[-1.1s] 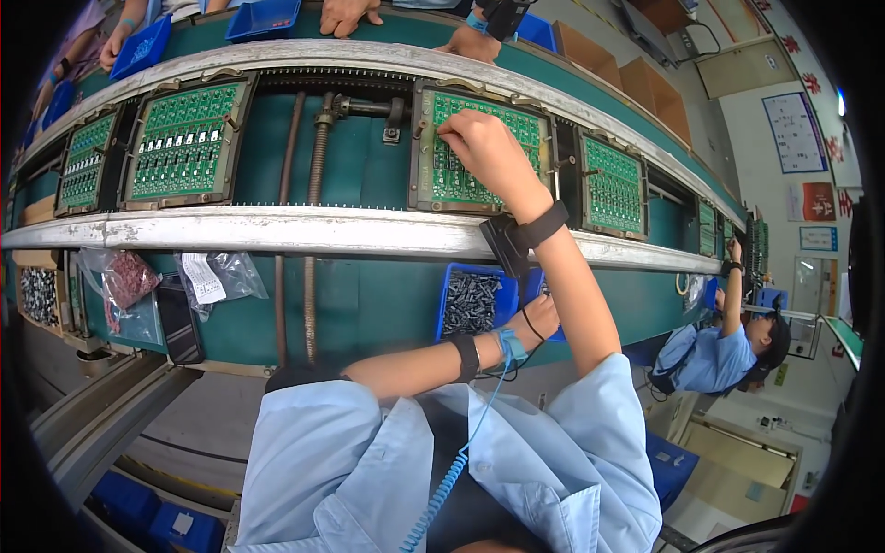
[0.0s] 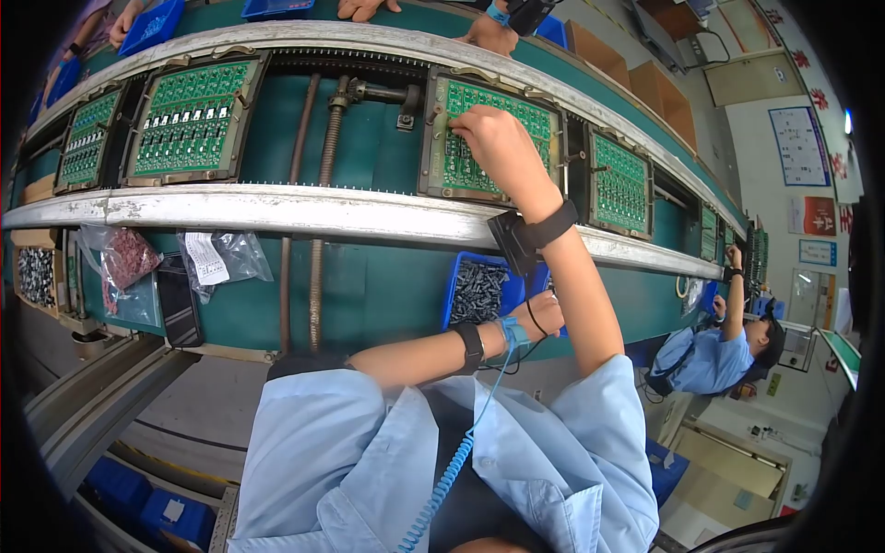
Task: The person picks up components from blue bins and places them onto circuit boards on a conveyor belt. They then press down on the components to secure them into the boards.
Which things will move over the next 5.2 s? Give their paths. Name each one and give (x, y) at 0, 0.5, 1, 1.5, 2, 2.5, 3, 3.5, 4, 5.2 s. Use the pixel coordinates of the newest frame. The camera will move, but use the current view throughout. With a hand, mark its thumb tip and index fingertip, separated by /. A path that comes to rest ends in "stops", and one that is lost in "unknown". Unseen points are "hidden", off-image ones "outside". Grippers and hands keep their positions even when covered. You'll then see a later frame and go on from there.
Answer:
small black and silver component: (451, 127) (452, 121) (436, 122) (465, 138) (466, 139) (468, 136) (471, 142) hidden hidden hidden
small black and silver component: hidden hidden hidden hidden hidden hidden hidden (459, 130) (439, 104) (445, 108)
left hand: (562, 324)/(577, 307) (560, 315)/(566, 311) (562, 316)/(584, 302) (583, 359)/(612, 339) (550, 336)/(559, 320) (532, 321)/(535, 314) (515, 332)/(511, 325) (507, 144)/(504, 135) (496, 115)/(492, 111) (507, 129)/(509, 121)
right hand: (459, 131)/(459, 127) (458, 123)/(457, 120) (445, 130)/(436, 120) (468, 147)/(467, 139) (472, 145)/(476, 139) (472, 150)/(475, 143) (489, 154)/(489, 141) (595, 327)/(597, 317) (570, 311)/(577, 307) (600, 291)/(600, 286)

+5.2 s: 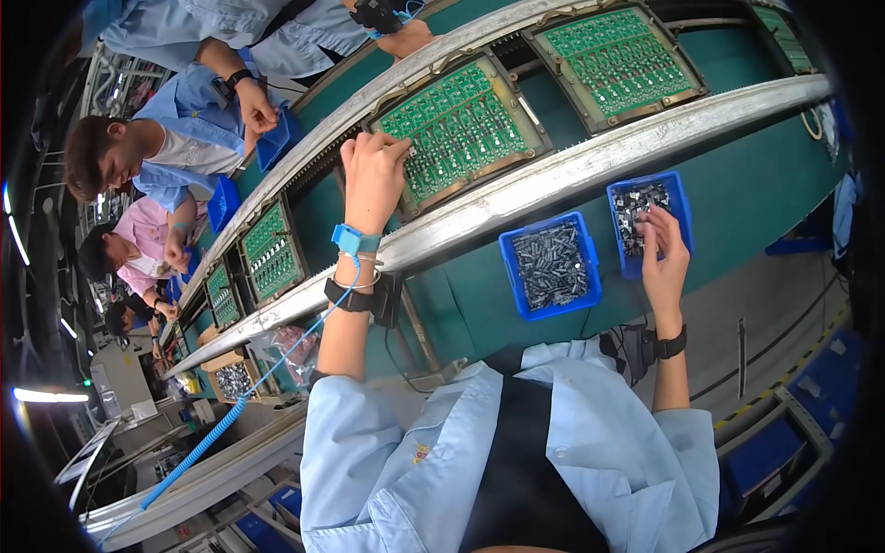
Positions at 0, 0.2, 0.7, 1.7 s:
small black and silver component: (640, 225) (642, 215) (431, 168) (397, 167)
left hand: (407, 155)/(407, 147) (489, 214)/(488, 208) (636, 252)/(640, 235) (635, 272)/(645, 251)
right hand: (647, 226)/(645, 220) (653, 209)/(645, 194) (434, 169)/(435, 158) (398, 164)/(402, 162)

